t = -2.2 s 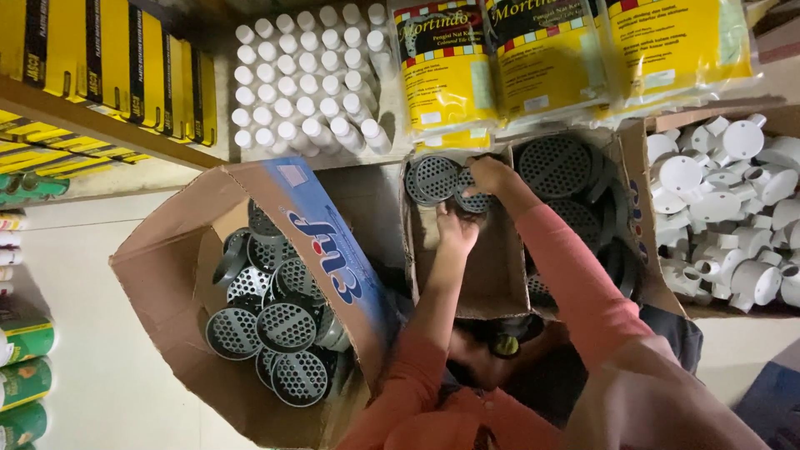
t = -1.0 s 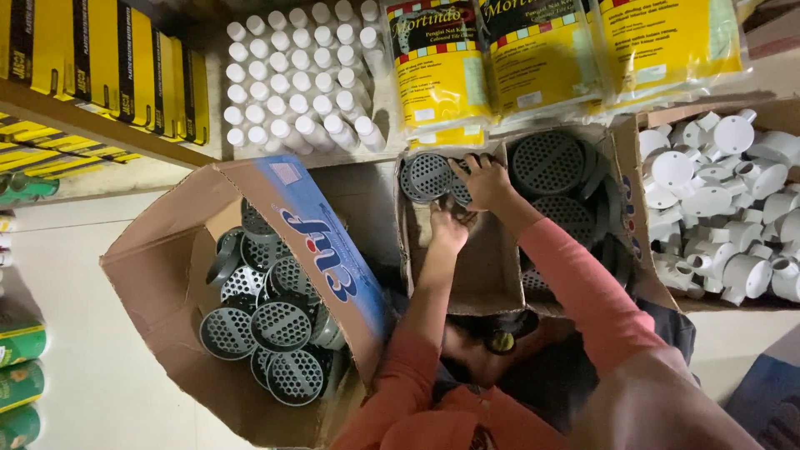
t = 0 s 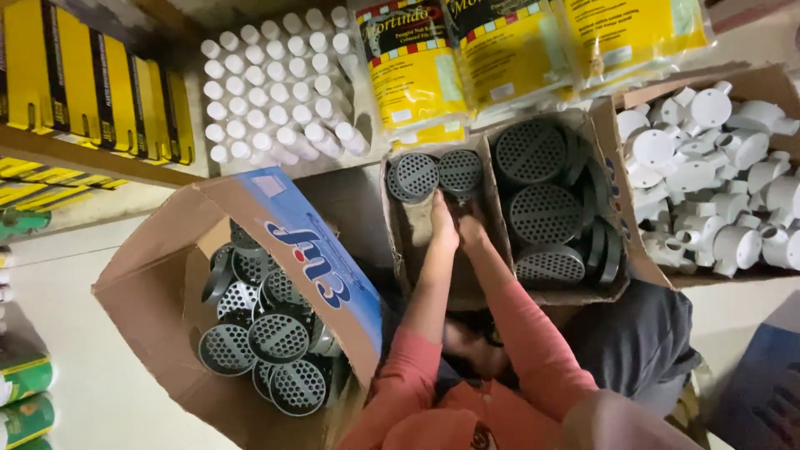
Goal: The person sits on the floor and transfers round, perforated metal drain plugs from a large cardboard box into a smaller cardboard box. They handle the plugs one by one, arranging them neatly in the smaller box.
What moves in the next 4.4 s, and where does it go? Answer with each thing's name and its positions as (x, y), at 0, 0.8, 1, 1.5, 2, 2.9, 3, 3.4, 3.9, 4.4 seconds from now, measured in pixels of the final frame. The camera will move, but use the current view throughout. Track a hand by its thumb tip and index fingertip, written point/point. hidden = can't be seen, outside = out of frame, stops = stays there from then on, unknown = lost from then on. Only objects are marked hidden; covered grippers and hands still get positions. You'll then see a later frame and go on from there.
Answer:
left hand: (437, 184)/(442, 190) (432, 187)/(437, 186) (430, 192)/(435, 188) (427, 195)/(434, 189) (447, 192)/(453, 192) (450, 186)/(448, 191) (449, 189)/(447, 195) (458, 205)/(460, 206) (452, 192)/(443, 182) (416, 203)/(405, 181)
right hand: (449, 199)/(459, 183) (456, 201)/(467, 192) (460, 200)/(470, 193) (467, 197)/(478, 199) (464, 195)/(475, 195) (463, 201)/(477, 194) (462, 201)/(475, 193) (464, 206)/(470, 195) (467, 205)/(471, 192) (454, 195)/(450, 170)

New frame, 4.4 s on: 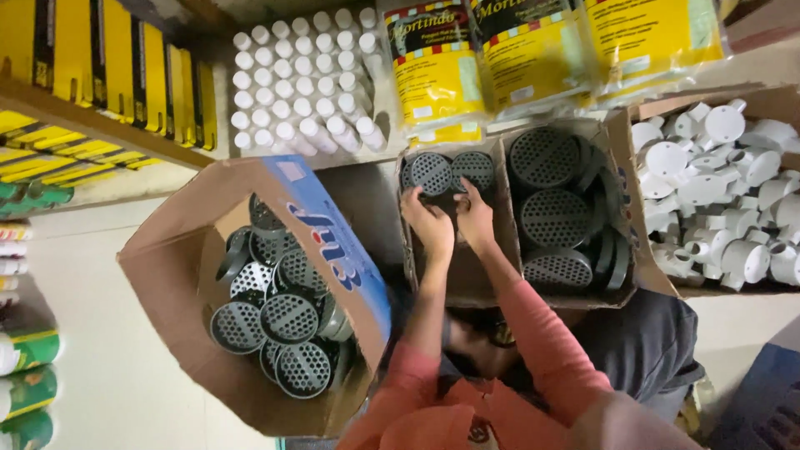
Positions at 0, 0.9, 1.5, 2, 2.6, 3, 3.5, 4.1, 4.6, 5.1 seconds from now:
gray perforated drain plug: hidden hidden hidden hidden (345, 373) (473, 268) (430, 172) stops
gray perforated drain plug: hidden hidden hidden hidden (385, 338) (490, 228) (479, 239) (468, 249) (470, 240) (484, 176)
left hand: (428, 207)/(419, 185) (430, 201)/(403, 184) outside/(442, 427) (264, 333)/(253, 332) (342, 354)/(316, 338) (453, 261)/(454, 233) (440, 203)/(416, 199) (439, 206)/(413, 188) (450, 253)/(447, 245) (463, 210)/(465, 199)
right hand: (465, 202)/(463, 178) (456, 208)/(441, 179) (431, 221)/(419, 195) (298, 271)/(286, 263) (396, 405)/(388, 348) (504, 261)/(507, 232) (475, 202)/(474, 169) (480, 202)/(472, 161) (494, 249)/(486, 233) (490, 197)/(487, 192)

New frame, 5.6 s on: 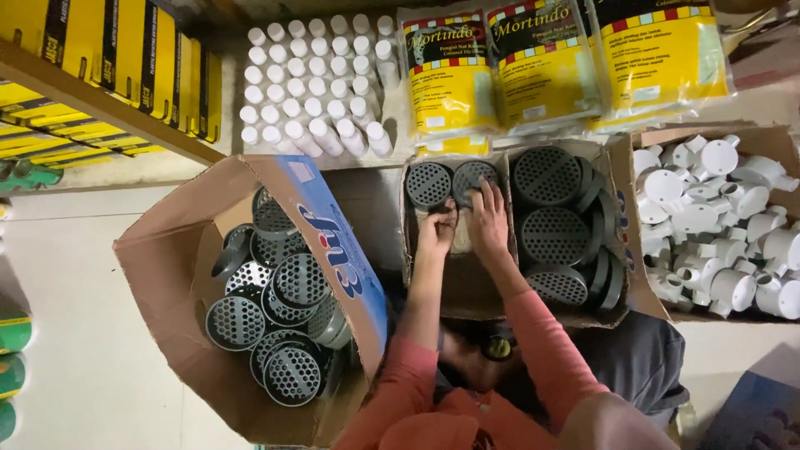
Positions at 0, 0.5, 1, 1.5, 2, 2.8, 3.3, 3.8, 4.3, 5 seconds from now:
gray perforated drain plug: hidden hidden hidden (292, 371) (328, 367) (466, 269) (485, 217) (484, 215) (485, 207) (471, 172)
left hand: (449, 213)/(446, 200) (459, 222)/(464, 220) (294, 363)/(311, 369) (265, 367)/(259, 372) (299, 348)/(292, 351) (446, 313)/(431, 282) (459, 241)/(458, 229) (461, 222)/(452, 192) (466, 219)/(454, 191) (432, 208)/(407, 190)
right hand: (467, 209)/(473, 195) (476, 212)/(480, 185) (327, 282)/(314, 284) (299, 355)/(291, 341) (333, 386)/(335, 358) (476, 302)/(494, 275) (476, 220)/(492, 223) (472, 225)/(489, 228) (473, 216)/(489, 217) (471, 194)/(479, 193)

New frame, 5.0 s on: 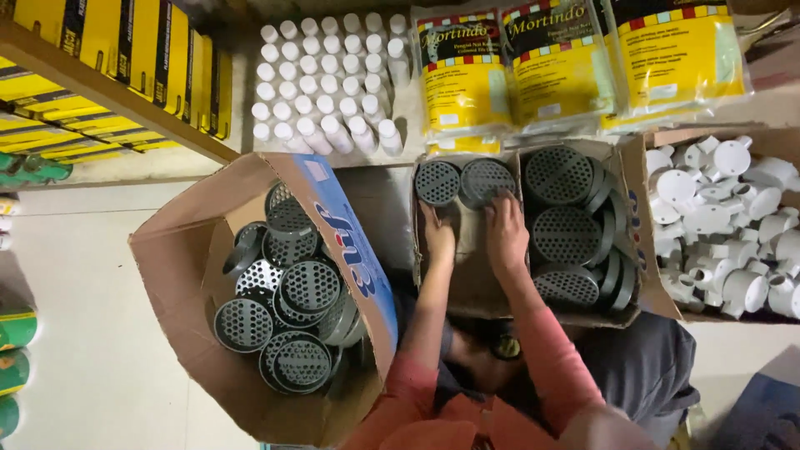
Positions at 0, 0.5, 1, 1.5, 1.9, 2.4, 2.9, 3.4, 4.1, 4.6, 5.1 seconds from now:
gray perforated drain plug: hidden hidden (243, 386) (268, 385) (416, 280) (432, 182) stops
small stack of gray drain plugs: hidden hidden hidden hidden hidden hidden hidden (215, 341) (249, 343) (464, 247) (449, 220)
left hand: (445, 218)/(419, 199) (462, 236)/(433, 225) (290, 391)/(302, 373) (250, 379)/(241, 374) (376, 381)/(372, 359) (452, 291)/(456, 273) (451, 315)/(461, 297) (228, 317)/(226, 309) (258, 352)/(243, 319) (456, 248)/(439, 239) (439, 235)/(423, 232)
right hand: (487, 206)/(495, 204) (483, 204)/(488, 190) (350, 291)/(344, 294) (274, 385)/(263, 359) (456, 306)/(444, 289) (436, 208)/(433, 196) (437, 204)/(430, 188) (219, 297)/(224, 280) (306, 325)/(267, 296) (482, 242)/(492, 236) (466, 237)/(467, 219)

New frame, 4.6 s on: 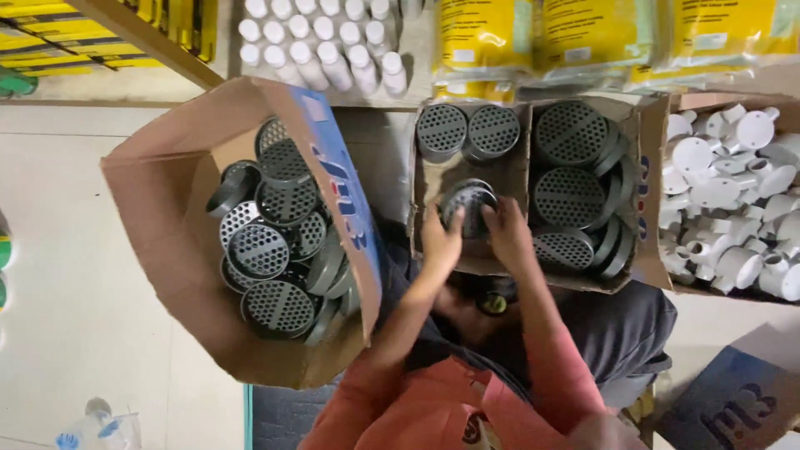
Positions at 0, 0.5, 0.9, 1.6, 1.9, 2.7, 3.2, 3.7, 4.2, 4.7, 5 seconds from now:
small stack of gray drain plugs: (469, 209) (453, 179) (456, 181) (444, 179) (439, 177) (432, 186) (432, 186) (432, 186) (432, 186) hidden hidden
gray perforated drain plug: hidden hidden hidden hidden hidden (245, 217) (273, 202) (229, 248) (470, 193) (437, 182) (441, 180)
gray perforated drain plug: hidden hidden hidden hidden hidden (215, 267) (244, 257) (176, 290) (488, 329) (470, 268) (459, 209)
left hand: (459, 210)/(442, 198) (440, 194)/(423, 189) (436, 197)/(426, 186) (446, 199)/(424, 191) (447, 193)/(427, 188) (418, 324)/(445, 307) (288, 270)/(262, 257) (171, 315)/(178, 305) (457, 275)/(475, 285) (439, 239)/(453, 244) (427, 219)/(432, 212)
right hand: (486, 205)/(496, 200) (469, 198)/(472, 179) (472, 199)/(466, 178) (449, 190)/(462, 174) (443, 185)/(456, 171) (435, 167)/(435, 154) (291, 244)/(286, 233) (260, 251)/(242, 229) (503, 211)/(495, 179) (452, 182)/(459, 174) (512, 185)/(484, 190)

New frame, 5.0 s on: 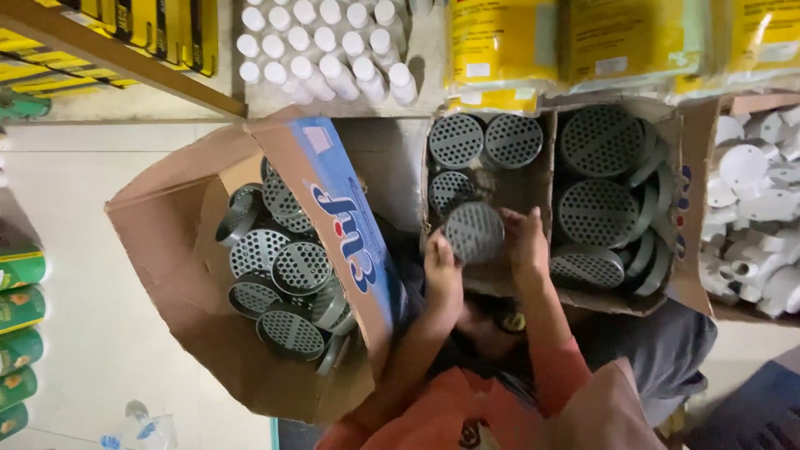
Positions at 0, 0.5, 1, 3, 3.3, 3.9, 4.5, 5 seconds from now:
gray perforated drain plug: (474, 233) (498, 206) (496, 203) hidden hidden hidden hidden hidden
gray perforated drain plug: hidden hidden hidden (471, 267) (462, 228) (497, 194) (498, 200) (501, 194)
left hand: (440, 240)/(446, 231) (476, 216)/(460, 216) (479, 233)/(467, 233) (437, 279)/(438, 254) (431, 240)/(434, 224) (483, 196)/(457, 186) (473, 209)/(480, 223) (485, 212)/(475, 201)
right hand: (531, 204)/(501, 206) (478, 240)/(495, 225) (469, 224)/(486, 218) (504, 243)/(507, 237) (487, 240)/(492, 239) (484, 244)/(495, 231) (520, 214)/(506, 226) (514, 207)/(496, 218)

